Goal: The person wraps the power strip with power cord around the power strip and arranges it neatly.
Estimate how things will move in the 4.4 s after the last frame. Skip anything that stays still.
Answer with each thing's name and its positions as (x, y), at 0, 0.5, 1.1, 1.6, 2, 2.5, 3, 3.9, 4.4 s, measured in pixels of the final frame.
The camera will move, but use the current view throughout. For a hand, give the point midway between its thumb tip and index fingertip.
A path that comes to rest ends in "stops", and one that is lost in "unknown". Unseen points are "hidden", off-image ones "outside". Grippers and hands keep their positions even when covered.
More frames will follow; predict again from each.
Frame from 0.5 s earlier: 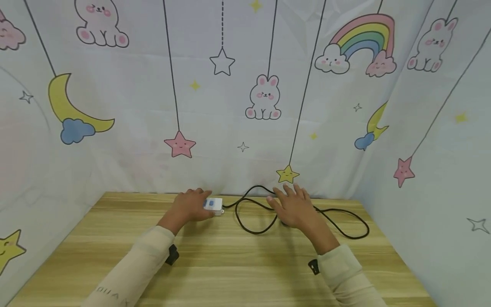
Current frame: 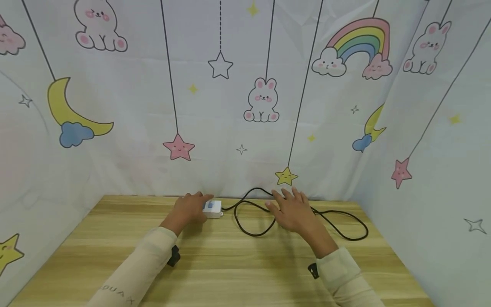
white power strip with black cord: (211, 208) (211, 209) (210, 208) (210, 208) (210, 206) (212, 199) (220, 196) (228, 198) (233, 195)
left hand: (205, 206) (206, 207) (204, 208) (204, 207) (205, 205) (209, 198) (216, 196) (226, 198) (231, 194)

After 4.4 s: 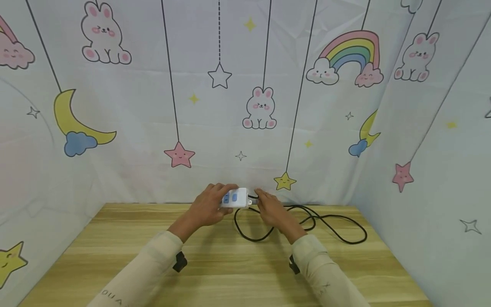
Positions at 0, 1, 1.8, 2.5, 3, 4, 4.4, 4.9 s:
white power strip with black cord: (233, 199) (235, 192) (232, 187) (228, 186) (231, 190) (235, 200) stops
left hand: (231, 198) (234, 191) (230, 187) (225, 185) (228, 190) (231, 200) stops
right hand: (252, 194) (244, 193) (239, 206) (239, 215) (238, 216) (239, 207) (239, 198) (243, 192)

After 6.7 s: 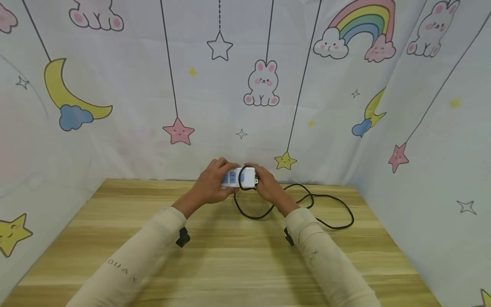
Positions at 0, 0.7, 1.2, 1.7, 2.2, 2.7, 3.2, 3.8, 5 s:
white power strip with black cord: (238, 177) (239, 175) (241, 174) (240, 172) (239, 168) (236, 167) (234, 173) (238, 176) (236, 182)
left hand: (235, 178) (236, 176) (239, 175) (238, 173) (236, 169) (232, 167) (230, 172) (234, 177) (234, 181)
right hand: (244, 169) (246, 168) (245, 169) (246, 176) (247, 183) (243, 192) (240, 195) (238, 191) (242, 176)

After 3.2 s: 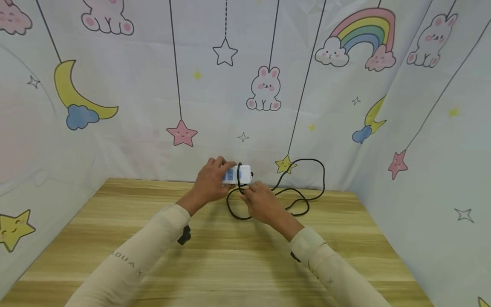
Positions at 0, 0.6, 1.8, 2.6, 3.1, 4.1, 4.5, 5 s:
white power strip with black cord: (236, 175) (239, 178) (237, 184) (237, 184) (239, 184) (242, 181) stops
left hand: (232, 174) (235, 179) (235, 183) (234, 183) (236, 184) (240, 181) stops
right hand: (240, 197) (239, 193) (243, 179) (247, 170) (244, 168) (246, 182) (245, 186) (243, 186)

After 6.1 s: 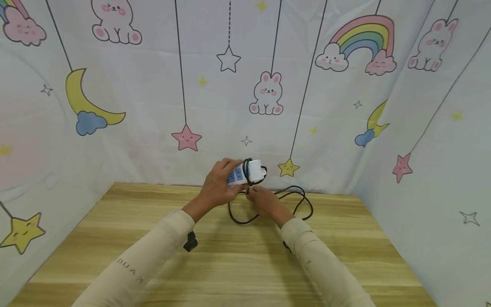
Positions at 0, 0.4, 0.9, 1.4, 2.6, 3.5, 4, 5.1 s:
white power strip with black cord: (243, 173) (237, 168) (230, 170) (233, 173) (239, 191) (242, 194) (245, 194) (246, 180)
left hand: (241, 174) (233, 169) (226, 169) (227, 174) (236, 188) (238, 192) (240, 192) (240, 182)
right hand: (245, 199) (241, 199) (239, 202) (243, 202) (244, 190) (245, 180) (248, 172) unknown

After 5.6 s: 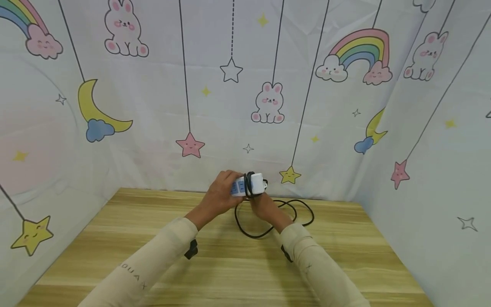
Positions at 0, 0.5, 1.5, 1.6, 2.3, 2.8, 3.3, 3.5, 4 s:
white power strip with black cord: (247, 185) (246, 182) (241, 184) (241, 184) (243, 192) (243, 199) (245, 204) stops
left hand: (240, 186) (238, 183) (233, 184) (233, 185) (236, 191) (240, 196) (237, 200) stops
right hand: (244, 190) (247, 197) (248, 201) (248, 200) (247, 202) (244, 201) (243, 198) (246, 194) (248, 187)

